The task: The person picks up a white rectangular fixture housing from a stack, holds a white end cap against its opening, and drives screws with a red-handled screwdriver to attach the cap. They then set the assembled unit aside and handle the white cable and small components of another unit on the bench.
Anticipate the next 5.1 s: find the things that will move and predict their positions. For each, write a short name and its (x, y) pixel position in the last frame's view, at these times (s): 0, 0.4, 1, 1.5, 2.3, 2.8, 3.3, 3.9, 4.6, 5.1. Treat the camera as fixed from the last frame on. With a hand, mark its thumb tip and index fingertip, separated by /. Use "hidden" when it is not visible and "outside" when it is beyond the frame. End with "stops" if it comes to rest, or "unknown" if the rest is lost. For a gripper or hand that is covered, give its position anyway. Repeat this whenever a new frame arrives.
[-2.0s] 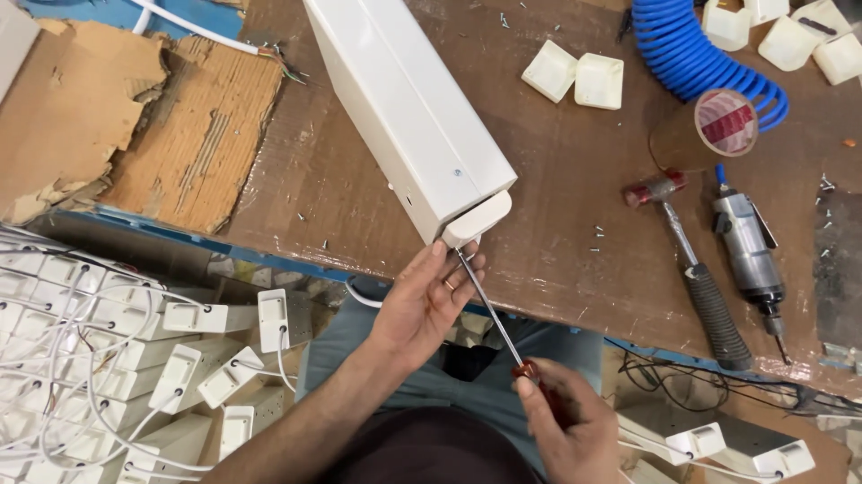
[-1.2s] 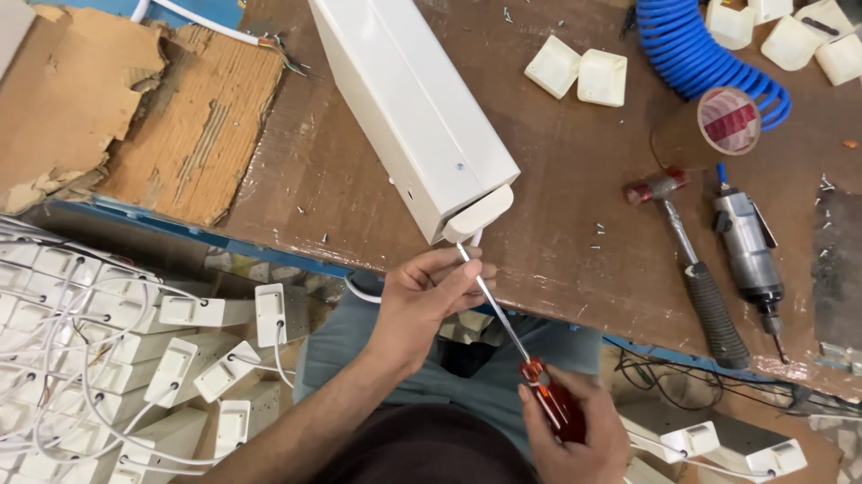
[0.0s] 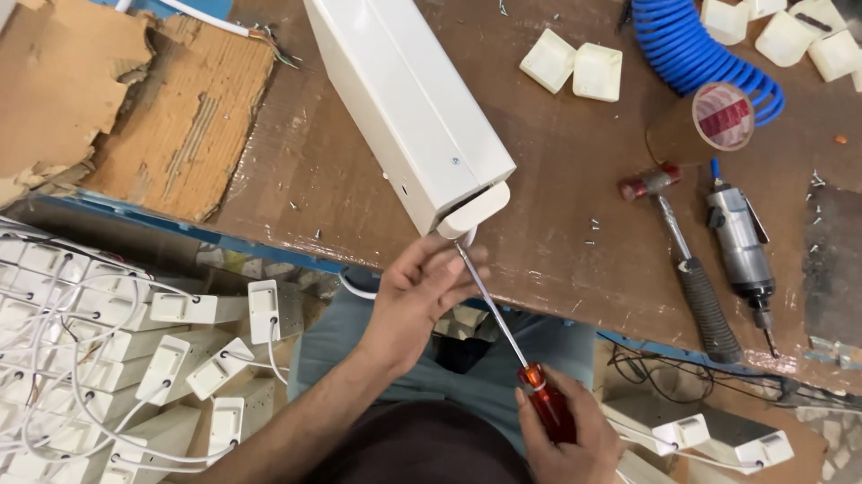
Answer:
red-handled screwdriver: (523, 360) (532, 356) (562, 338) (583, 336) (579, 336) (584, 336) (572, 337) (579, 330) (576, 328) (567, 332)
left hand: (456, 266)/(467, 236) (436, 233)/(465, 223) (440, 245)/(471, 244) (526, 248)/(545, 246) (516, 238)/(536, 235) (517, 239)/(537, 232) (504, 235)/(526, 229) (504, 226)/(526, 222) stops
right hand: (521, 396)/(547, 368) (528, 395)/(552, 371) (562, 379)/(585, 354) (586, 372)/(616, 352) (596, 392)/(610, 358) (608, 392)/(616, 350) (599, 381)/(621, 355) (591, 376)/(614, 339) (601, 376)/(613, 337) (599, 386)/(582, 353)

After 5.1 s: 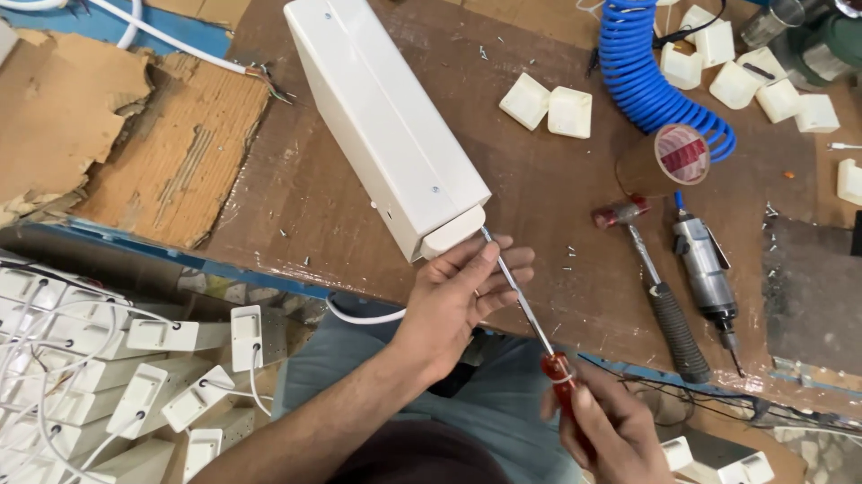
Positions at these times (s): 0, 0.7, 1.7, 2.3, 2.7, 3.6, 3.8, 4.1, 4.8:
red-handled screwdriver: (548, 348) (567, 361) (578, 335) (635, 376) (610, 365) (603, 352) (601, 349) (599, 345) (606, 351)
white plastic end cap: (454, 231) (469, 242) (467, 245) (477, 240) (479, 248) (474, 251) (474, 248) (487, 230) (527, 234)
left hand: (487, 248)/(507, 243) (463, 251)/(474, 239) (472, 267)/(470, 240) (485, 288)/(478, 241) (467, 293)/(472, 250) (463, 265)/(479, 250) (459, 256)/(492, 256) (453, 230)/(514, 257) (479, 238)/(556, 262)
right hand: (580, 398)/(563, 368) (573, 406)/(593, 373) (579, 377)/(593, 359) (651, 402)/(654, 379) (619, 416)/(630, 383) unknown

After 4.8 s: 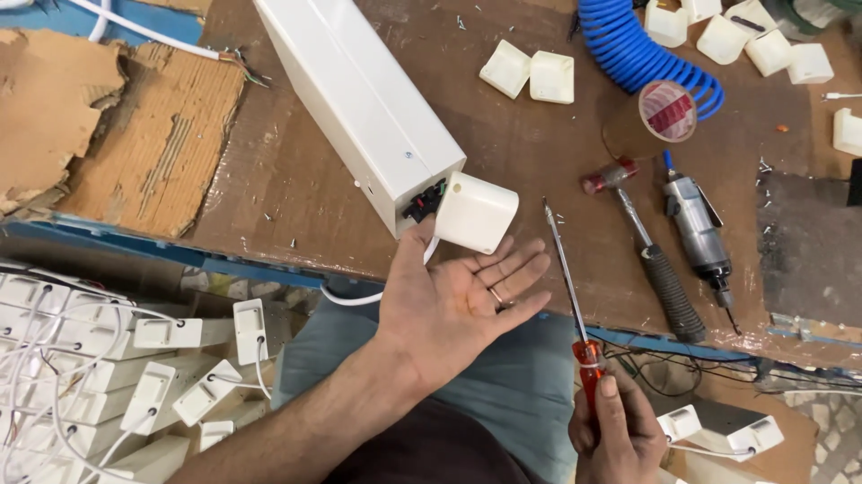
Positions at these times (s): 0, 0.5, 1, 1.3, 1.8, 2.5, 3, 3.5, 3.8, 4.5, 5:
red-handled screwdriver: (582, 329) (664, 268) (573, 259) (560, 250) (552, 257) (538, 210) stops
white plastic end cap: (477, 212) (541, 328) (524, 314) (462, 265) (475, 276) (478, 250) (478, 250) (473, 256) (488, 265) (501, 287) (498, 293)
small metal screw: hidden hidden hidden hidden hidden hidden hidden (521, 312) (541, 315) (534, 273) (511, 275)
left hand: (434, 220)/(514, 240) (521, 361)/(518, 305) (493, 335)/(496, 292) (477, 292)/(487, 279) (482, 243)/(497, 234) (442, 302)/(469, 277) (480, 322)/(497, 272) (465, 301)/(479, 272) (474, 279)/(482, 264) (471, 294)/(489, 286) (468, 302)/(485, 292)
right hand: (611, 379)/(595, 363) (616, 350)/(595, 330) (539, 330)/(537, 320) (525, 301)/(532, 312) (526, 301)/(536, 312) (467, 331)/(474, 306) (476, 328)/(490, 305) (522, 320)/(533, 317) (549, 325)/(549, 324) (538, 282)/(546, 280) (539, 285)/(545, 284)

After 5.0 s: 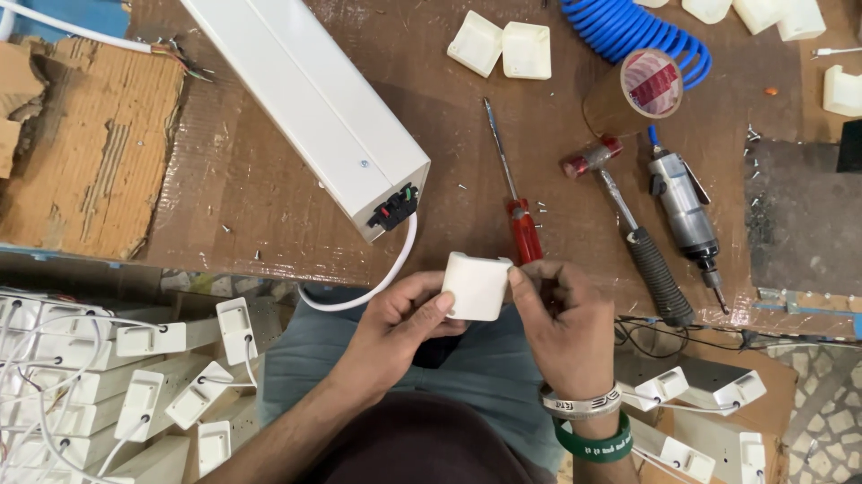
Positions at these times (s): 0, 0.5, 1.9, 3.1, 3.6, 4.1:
white plastic end cap: (475, 286) (439, 291) (419, 270) (449, 323) (443, 293) (425, 298)
small metal screw: (489, 266) (467, 268) hidden (422, 297) hidden hidden
small metal screw: (462, 188) (456, 185) (428, 302) (471, 349) hidden hidden
left hand: (445, 299)/(463, 285) (408, 303)/(427, 288) (403, 297)/(411, 294) (411, 315)/(423, 292) (399, 299)/(423, 289) (386, 277)/(448, 291)
right hand: (519, 276)/(526, 274) (459, 194)/(461, 177) (446, 303)/(453, 290) (473, 297)/(462, 283) (461, 305)/(464, 276) (440, 316)/(437, 275)

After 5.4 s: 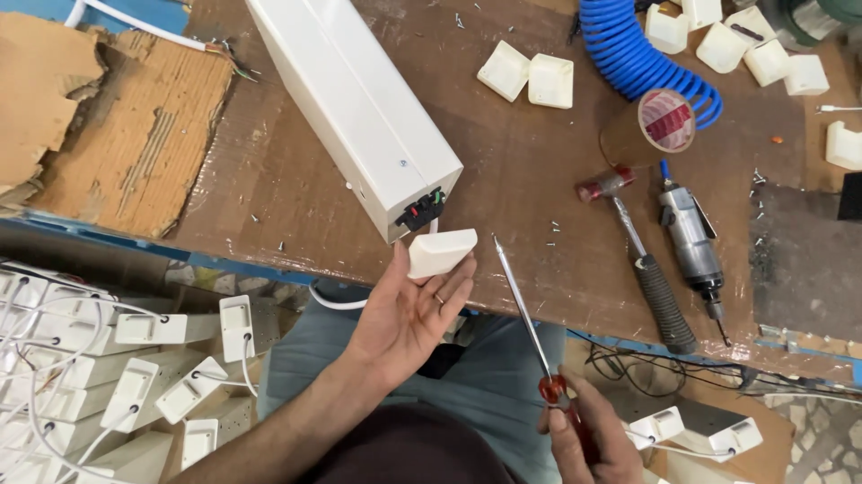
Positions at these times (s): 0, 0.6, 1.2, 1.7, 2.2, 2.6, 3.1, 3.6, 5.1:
red-handled screwdriver: (543, 360) (548, 349) (549, 316) (548, 312) (543, 313) (540, 316) (537, 322) (534, 319) (485, 340)
white plastic end cap: (442, 253) (453, 239) (437, 218) (440, 216) (439, 215) (439, 217) (440, 219) (438, 217) (435, 209)
left hand: (395, 246)/(452, 246) (403, 237)/(449, 223) (394, 229)/(440, 203) (399, 230)/(441, 204) (399, 230)/(443, 208) (400, 232)/(446, 211) (400, 233)/(447, 214) (399, 232)/(444, 212) (399, 236)/(433, 222)
right hand: (557, 417)/(569, 376) (556, 394)/(579, 352) (560, 360)/(575, 328) (562, 355)/(583, 333) (565, 350)/(568, 339) (564, 348)/(561, 343) (574, 350)/(555, 358) (562, 350)/(554, 348) (505, 373)/(513, 356)

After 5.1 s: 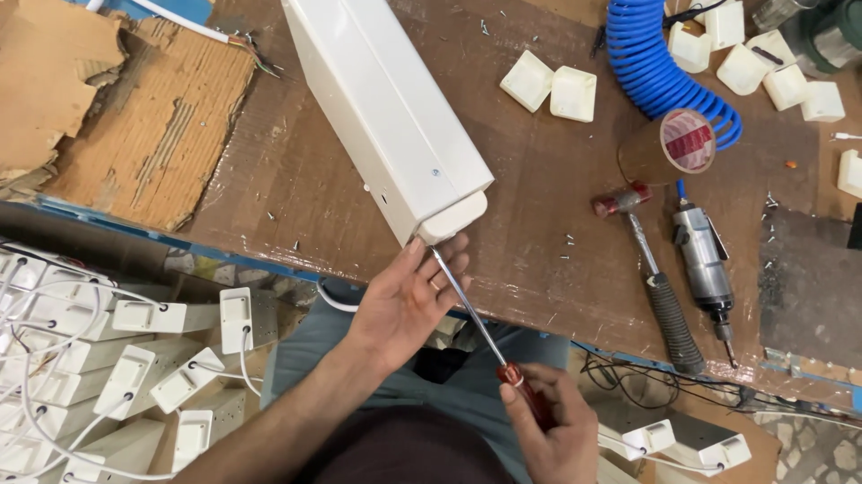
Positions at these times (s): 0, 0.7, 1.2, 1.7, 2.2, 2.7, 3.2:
red-handled screwdriver: (497, 354) (494, 360) (514, 352) (522, 354) (526, 357) stops
white plastic end cap: (453, 218) (458, 221) (467, 226) (480, 227) stops
left hand: (414, 243)/(448, 230) (419, 250)/(441, 238) (424, 252)/(447, 244) (435, 256)/(454, 246) (441, 257)/(460, 252) (442, 258)/(463, 253) (451, 266)/(475, 260)
right hand: (513, 387)/(521, 369) (516, 385)/(512, 376) (527, 377)/(524, 367) (539, 384)/(531, 373) (542, 381)/(531, 382) (542, 384)/(530, 380) (547, 372)/(513, 387)

